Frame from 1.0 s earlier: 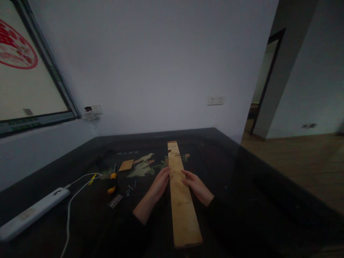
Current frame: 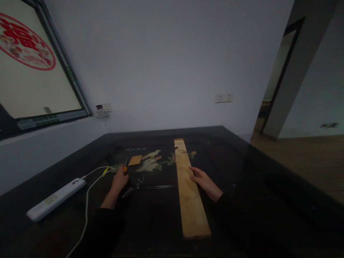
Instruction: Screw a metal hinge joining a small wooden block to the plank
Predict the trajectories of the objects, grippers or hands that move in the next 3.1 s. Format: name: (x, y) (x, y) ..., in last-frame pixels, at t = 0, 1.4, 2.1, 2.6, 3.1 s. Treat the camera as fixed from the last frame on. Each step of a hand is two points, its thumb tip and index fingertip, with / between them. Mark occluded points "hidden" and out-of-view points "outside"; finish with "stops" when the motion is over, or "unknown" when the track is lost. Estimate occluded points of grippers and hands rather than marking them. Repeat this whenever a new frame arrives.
long wooden plank: (187, 184) (187, 184) (187, 184) (188, 182) (192, 193)
yellow and black screwdriver: (125, 171) (190, 166) (209, 166) (207, 167) (206, 169)
left hand: (127, 174)/(125, 165) (185, 173)/(183, 163) (197, 200)/(205, 200) (196, 199)/(203, 202) (201, 215)/(210, 217)
right hand: (189, 178)/(187, 168) (189, 160)/(189, 162) (206, 168)/(206, 162) (206, 170)/(205, 164) (205, 173)/(205, 166)

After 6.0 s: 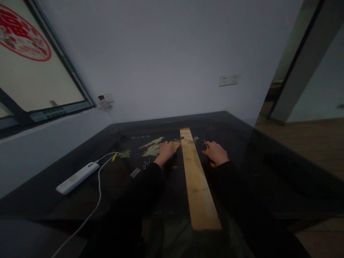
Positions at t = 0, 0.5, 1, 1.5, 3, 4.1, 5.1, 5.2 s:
metal hinge: (135, 172) (135, 172) (135, 172) (135, 172) (135, 172) (133, 173) (180, 155) (180, 155)
bunch of silver screws: (147, 163) (147, 163) (155, 166) (163, 168) (176, 183) stops
left hand: (176, 149)/(174, 144) (146, 159)/(144, 158) (151, 160)/(152, 159) (162, 165)/(165, 163) (168, 170)/(171, 167) (132, 178)/(134, 169) (180, 156)/(179, 153) (181, 157)/(180, 154)
right hand: (203, 151)/(204, 145) (199, 151)/(199, 147) (198, 152)/(198, 147) (197, 152)/(197, 148) (196, 153)/(195, 150) (194, 152)/(193, 150) (183, 158)/(186, 158) (183, 158)/(185, 158)

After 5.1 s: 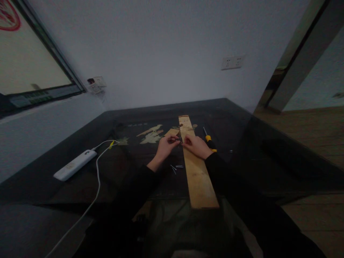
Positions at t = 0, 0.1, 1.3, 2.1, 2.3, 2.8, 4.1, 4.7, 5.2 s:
right hand: (182, 145)/(185, 145) (182, 144)/(185, 144) (180, 148)/(185, 150) (179, 143)/(184, 147) (179, 144)/(185, 149) (180, 144)/(183, 149) (168, 159)/(170, 159) (192, 129)/(195, 131) (191, 139)/(189, 137)

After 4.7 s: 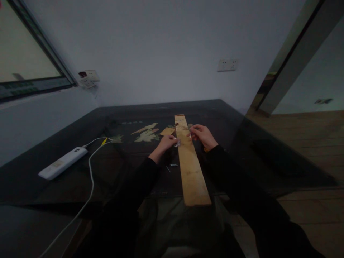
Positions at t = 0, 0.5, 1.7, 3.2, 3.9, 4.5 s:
single silver screw: (190, 133) (187, 139) (190, 134) hidden hidden (183, 138)
left hand: (180, 140)/(177, 143) (179, 141)/(176, 143) (178, 142)/(176, 143) (179, 143)/(180, 140) (182, 143)/(181, 138) (182, 142)/(180, 137)
right hand: (188, 128)/(191, 131) (187, 138)/(185, 136) (190, 136)/(190, 136) (189, 135)/(189, 137) (189, 136)/(189, 137) (183, 137)/(184, 140)

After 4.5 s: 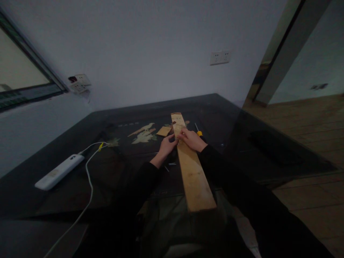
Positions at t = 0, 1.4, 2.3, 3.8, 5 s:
right hand: (179, 135)/(180, 138) (179, 134)/(180, 135) (176, 138)/(175, 137) (178, 137)/(175, 137) (196, 142)/(198, 128)

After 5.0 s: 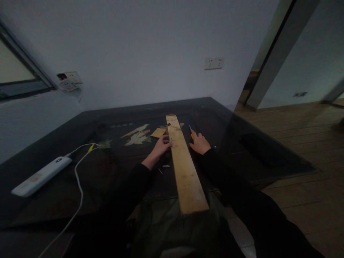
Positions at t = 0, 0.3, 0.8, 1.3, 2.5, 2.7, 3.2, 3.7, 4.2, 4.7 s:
yellow and black screwdriver: (193, 137) (193, 137) (201, 113) (189, 115) (182, 118) (176, 114) (171, 110) (177, 112) stops
right hand: (191, 144)/(192, 131) (193, 142)/(192, 130) (200, 112)/(207, 106) (191, 109)/(197, 101) (183, 111)/(188, 102) (174, 109)/(177, 96) (169, 105)/(167, 99) (170, 104)/(177, 102) stops

